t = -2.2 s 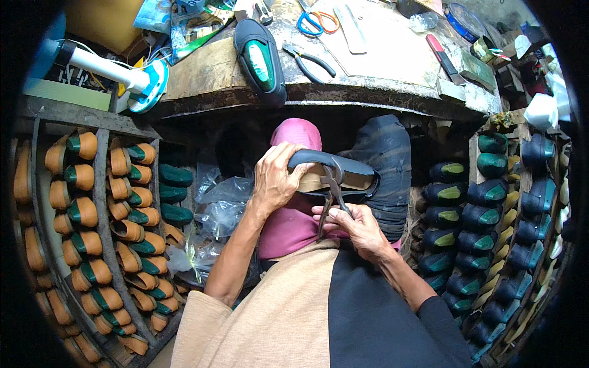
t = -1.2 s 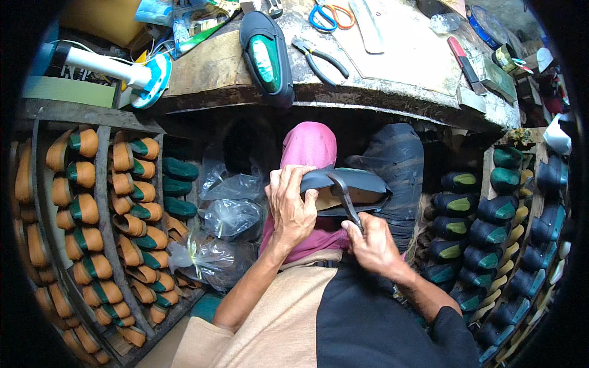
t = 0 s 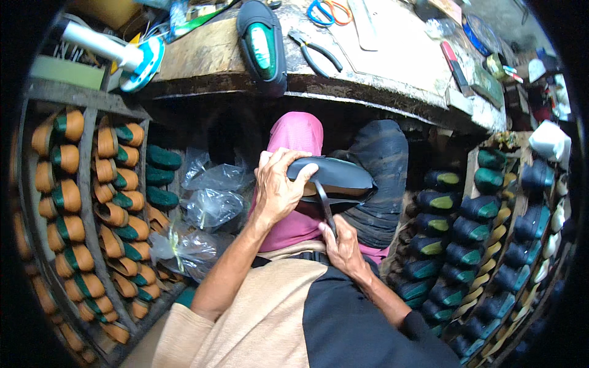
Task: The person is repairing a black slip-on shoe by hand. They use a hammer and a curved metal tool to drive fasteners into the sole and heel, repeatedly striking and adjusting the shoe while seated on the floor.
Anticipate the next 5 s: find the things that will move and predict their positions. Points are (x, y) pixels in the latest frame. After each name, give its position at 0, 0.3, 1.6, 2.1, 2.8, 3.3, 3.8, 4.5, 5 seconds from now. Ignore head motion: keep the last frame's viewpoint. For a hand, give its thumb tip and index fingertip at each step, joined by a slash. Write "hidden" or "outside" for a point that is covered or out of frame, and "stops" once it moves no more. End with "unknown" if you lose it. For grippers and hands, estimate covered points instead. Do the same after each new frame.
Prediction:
curved metal lasting pliers: (325, 204) (343, 183) (394, 34) (386, 35) (340, 129) (339, 133) (345, 158) (334, 161) (373, 204)
left hand: (313, 170)/(307, 156) (315, 173)/(310, 156) (319, 171)/(312, 153) (320, 171)/(314, 152) (320, 172)/(311, 152) (319, 172)/(312, 153) (318, 173)/(312, 153) (312, 181)/(310, 158) (322, 185)/(344, 130)
right hand: (322, 224)/(332, 228) (333, 208)/(334, 216) (396, 48)/(396, 40) (391, 45)/(398, 35) (326, 155)/(329, 157) (328, 161)/(329, 159) (342, 185)/(349, 193) (329, 186)/(337, 193) (372, 219)/(385, 216)

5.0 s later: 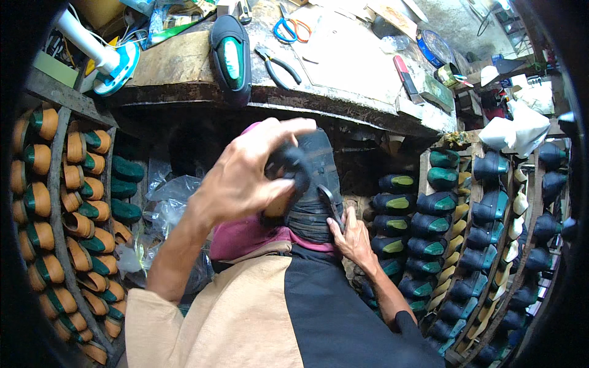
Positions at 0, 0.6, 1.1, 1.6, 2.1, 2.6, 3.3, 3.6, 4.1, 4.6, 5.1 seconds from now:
black slip-on shoe on green last: (287, 179) (305, 196) (305, 182) (306, 180) (294, 177) (298, 188) (292, 178) (297, 175) (296, 175) (294, 190) (303, 192)
curved metal lasting pliers: (330, 206) (331, 192) (321, 172) (328, 170) (321, 165) (330, 173) (304, 170) (305, 168) (305, 170) (318, 181) (330, 177)
left hand: (284, 184)/(303, 133) (307, 187)/(301, 160) (302, 188)/(292, 157) (311, 189)/(285, 161) (299, 177)/(280, 150) (310, 186)/(290, 150) (287, 183)/(272, 159) (293, 184)/(278, 158) (295, 187)/(275, 156) (294, 174)/(285, 154) (305, 178)/(297, 160)
right hand: (331, 220)/(343, 217) (336, 211)/(333, 219) (338, 182)/(350, 180) (339, 178)/(357, 170) (326, 170)/(338, 158) (337, 174)/(346, 165) (315, 179)/(338, 176) (317, 177)/(337, 170) (319, 178)/(335, 166) (327, 191)/(342, 187) (333, 189)/(351, 193)

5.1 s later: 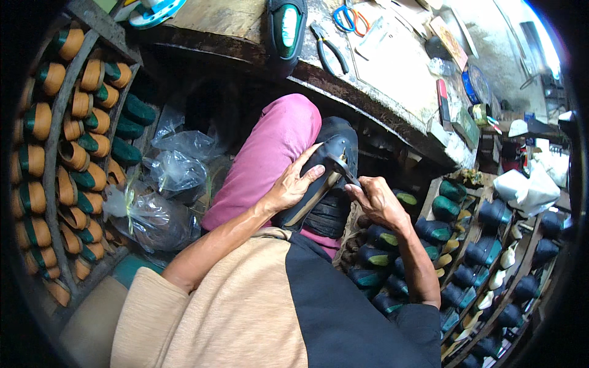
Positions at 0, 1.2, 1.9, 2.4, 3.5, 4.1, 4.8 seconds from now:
black slip-on shoe on green last: (317, 180) (322, 174) (325, 172) (336, 171) (334, 171) (329, 175) (322, 166)
curved metal lasting pliers: (347, 174) (420, 79) (403, 79) (353, 151) (344, 172) (352, 171) (417, 120)
left hand: (324, 168)/(319, 147) (327, 167)/(315, 150) (333, 168)/(316, 150) (336, 176)/(318, 156) (336, 174)/(316, 154) (335, 177)/(314, 154) (309, 134)/(328, 133)
right hand: (347, 187)/(362, 195) (405, 88)/(407, 88) (396, 93)/(400, 94) (341, 169)/(343, 178) (338, 187)/(345, 201) (339, 192)/(344, 202) (411, 128)/(417, 128)

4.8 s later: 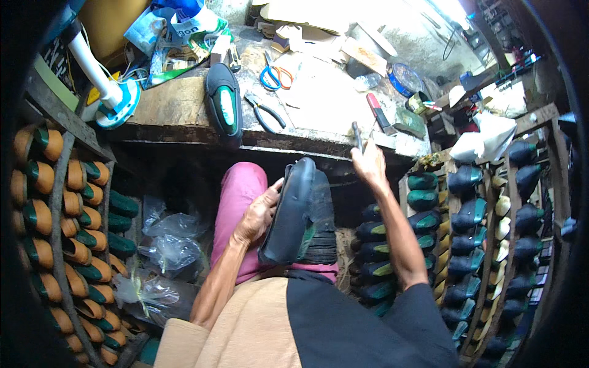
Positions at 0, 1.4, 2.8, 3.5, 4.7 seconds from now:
black slip-on shoe on green last: (292, 212) (279, 219) (294, 222) (293, 226) (285, 222)
wooden-handled cobbler's hammer: hidden hidden (326, 223) (327, 212) (306, 209)
left hand: (271, 189)/(288, 183) (275, 216)/(279, 211) (309, 203)/(304, 184) (306, 204)/(302, 183) (296, 202)/(294, 184)
right hand: (357, 149)/(363, 146) (313, 169)/(318, 167) (321, 233)/(327, 238) (336, 218)/(351, 211) (313, 222)/(328, 218)

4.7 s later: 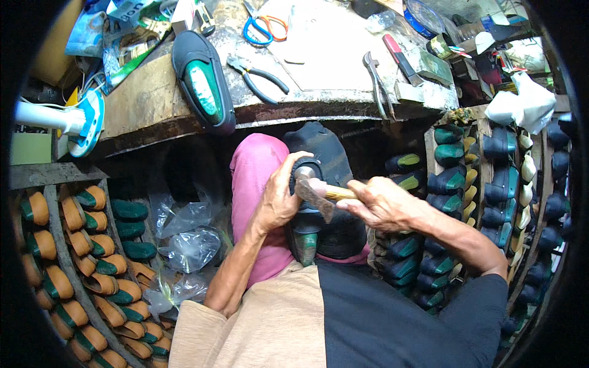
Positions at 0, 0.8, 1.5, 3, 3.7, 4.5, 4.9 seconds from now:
black slip-on shoe on green last: (306, 208) (297, 209) (294, 173) (304, 204) (305, 214) (327, 210) (322, 218)
wooden-handled cobbler's hammer: (329, 192) (344, 207) (433, 176) (414, 173) (370, 220) (389, 202) (389, 151)
left hand: (315, 183)/(310, 159) (279, 157)/(293, 160) (294, 199)/(290, 148) (319, 228)/(303, 180) (323, 234)/(314, 207) (353, 219)/(340, 202) (337, 234)/(332, 210)
right hand: (340, 210)/(356, 198) (360, 204)/(336, 230) (431, 200)/(400, 201) (423, 189)/(398, 208) (390, 234)/(387, 237) (399, 218)/(415, 213) (396, 164)/(411, 185)

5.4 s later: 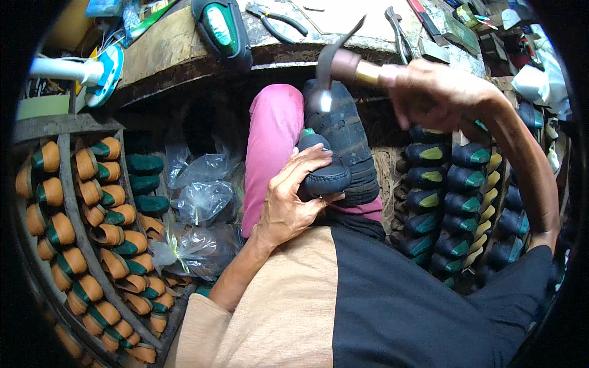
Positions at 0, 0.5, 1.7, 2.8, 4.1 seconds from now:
black slip-on shoe on green last: (320, 167) (282, 152) (300, 134) (294, 137) (310, 142)
curved metal lasting pliers: (399, 35) (399, 35) (399, 35) (346, 147) (315, 159)
wooden-handled cobbler's hammer: (361, 72) (340, 150) hidden hidden hidden
left hand: (337, 195)/(331, 160) (279, 166)/(267, 141) (298, 139)/(290, 96) (277, 134)/(261, 116) (285, 155)/(281, 128)
right hand: (372, 81)/(408, 131) (343, 159)/(351, 179) (370, 99)/(373, 102) (346, 170)/(343, 181) (341, 189)/(354, 181)

